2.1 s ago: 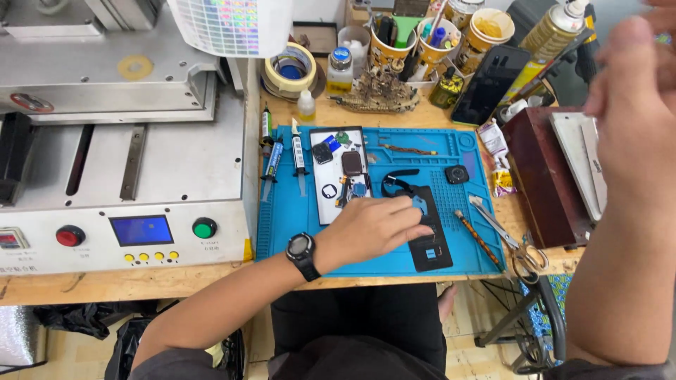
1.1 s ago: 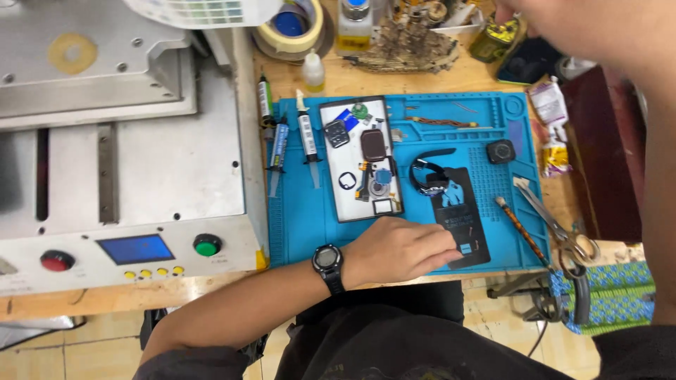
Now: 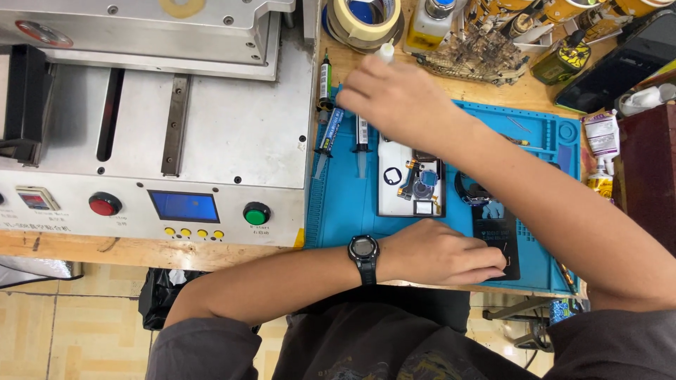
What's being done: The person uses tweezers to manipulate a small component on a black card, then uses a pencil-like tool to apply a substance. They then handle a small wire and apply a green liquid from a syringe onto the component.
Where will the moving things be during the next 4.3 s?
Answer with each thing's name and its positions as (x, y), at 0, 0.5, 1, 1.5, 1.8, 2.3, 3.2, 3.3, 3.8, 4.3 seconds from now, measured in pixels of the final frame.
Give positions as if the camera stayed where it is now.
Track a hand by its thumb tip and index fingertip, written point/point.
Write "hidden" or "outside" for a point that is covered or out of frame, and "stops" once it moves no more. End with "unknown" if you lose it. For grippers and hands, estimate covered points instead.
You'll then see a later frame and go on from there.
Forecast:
green-labeled syringe: (324, 81) (324, 81) (324, 81) (324, 81) (323, 74) (418, 136) outside outside (566, 338) (548, 325)
left hand: (497, 270)/(491, 263) (493, 277)/(490, 267) (498, 283)/(473, 272) (494, 284)/(474, 272) (492, 283)/(472, 271) (492, 282)/(470, 272) (480, 259)/(459, 253) (465, 251)/(451, 245) (538, 348)/(534, 319) (542, 341)/(543, 330)
right hand: (363, 98)/(353, 99) (377, 114)/(369, 119) unknown

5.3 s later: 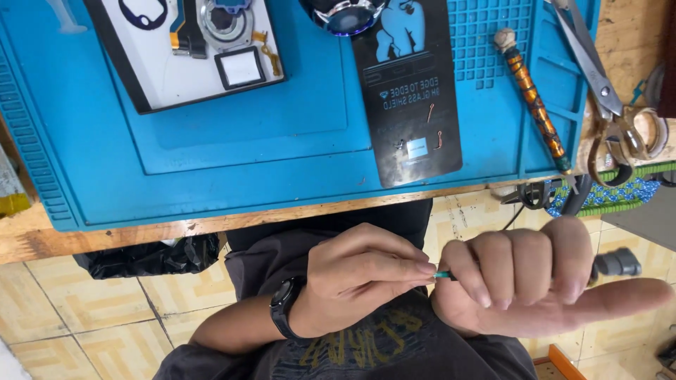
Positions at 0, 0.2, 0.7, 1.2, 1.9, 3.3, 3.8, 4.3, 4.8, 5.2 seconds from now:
green-labeled syringe: (528, 270) (549, 288) (556, 303) (584, 273) (594, 189) (566, 156) (564, 155) (572, 164) (598, 170) (594, 170)
left hand: (425, 284)/(428, 269) (437, 290)/(440, 274) (440, 286)/(438, 266) (389, 316)/(385, 289) (396, 101)/(396, 144) (429, 123)/(393, 133) (395, 109)/(366, 154) (393, 102)/(377, 146) (443, 122)/(420, 127) (438, 123)/(410, 132)
right hand: (661, 302)/(564, 296) outside/(569, 314) outside/(573, 323) outside/(608, 293) outside/(615, 209) outside/(587, 193) outside/(587, 191) outside/(588, 193) outside/(610, 202) outside/(610, 199)

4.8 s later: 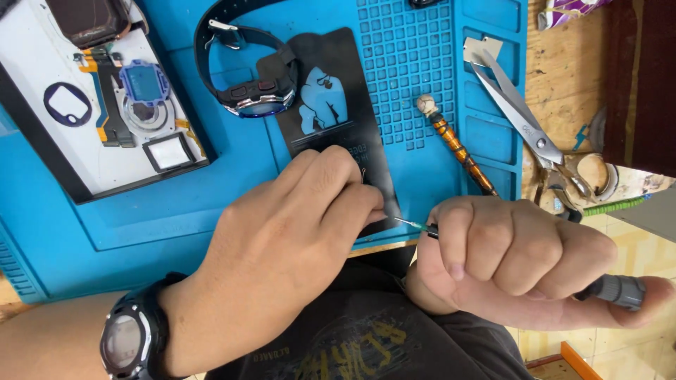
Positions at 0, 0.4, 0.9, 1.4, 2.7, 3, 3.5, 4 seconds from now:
green-labeled syringe: (528, 262) (525, 262) (510, 262) (489, 244) (562, 295) (482, 295) (451, 285) (449, 280)
left hand: (379, 202)/(356, 207) (375, 201)/(348, 212) (349, 201)/(331, 226) (315, 169)/(311, 207) (302, 181)/(303, 209) (325, 193)/(331, 202) (324, 204)/(300, 236) (327, 206)/(299, 238)
right hand: (665, 311)/(542, 293) (654, 309)/(542, 290) (625, 330)/(530, 293) (597, 302)/(511, 273) (610, 343)/(613, 294) (475, 332)/(507, 282) (440, 321)/(479, 273) (445, 319)/(475, 272)

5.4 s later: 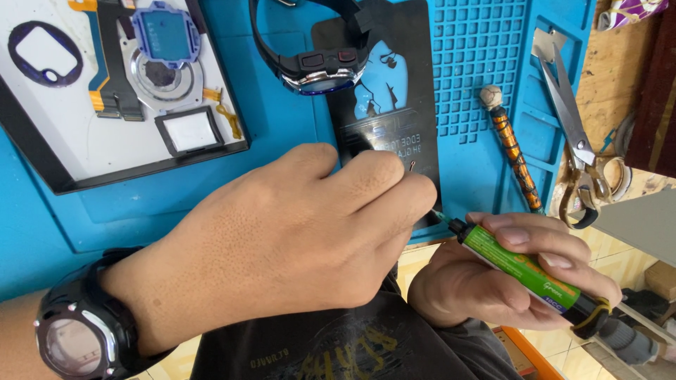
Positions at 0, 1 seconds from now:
right hand: (534, 308)/(551, 264) (520, 304)/(554, 270)

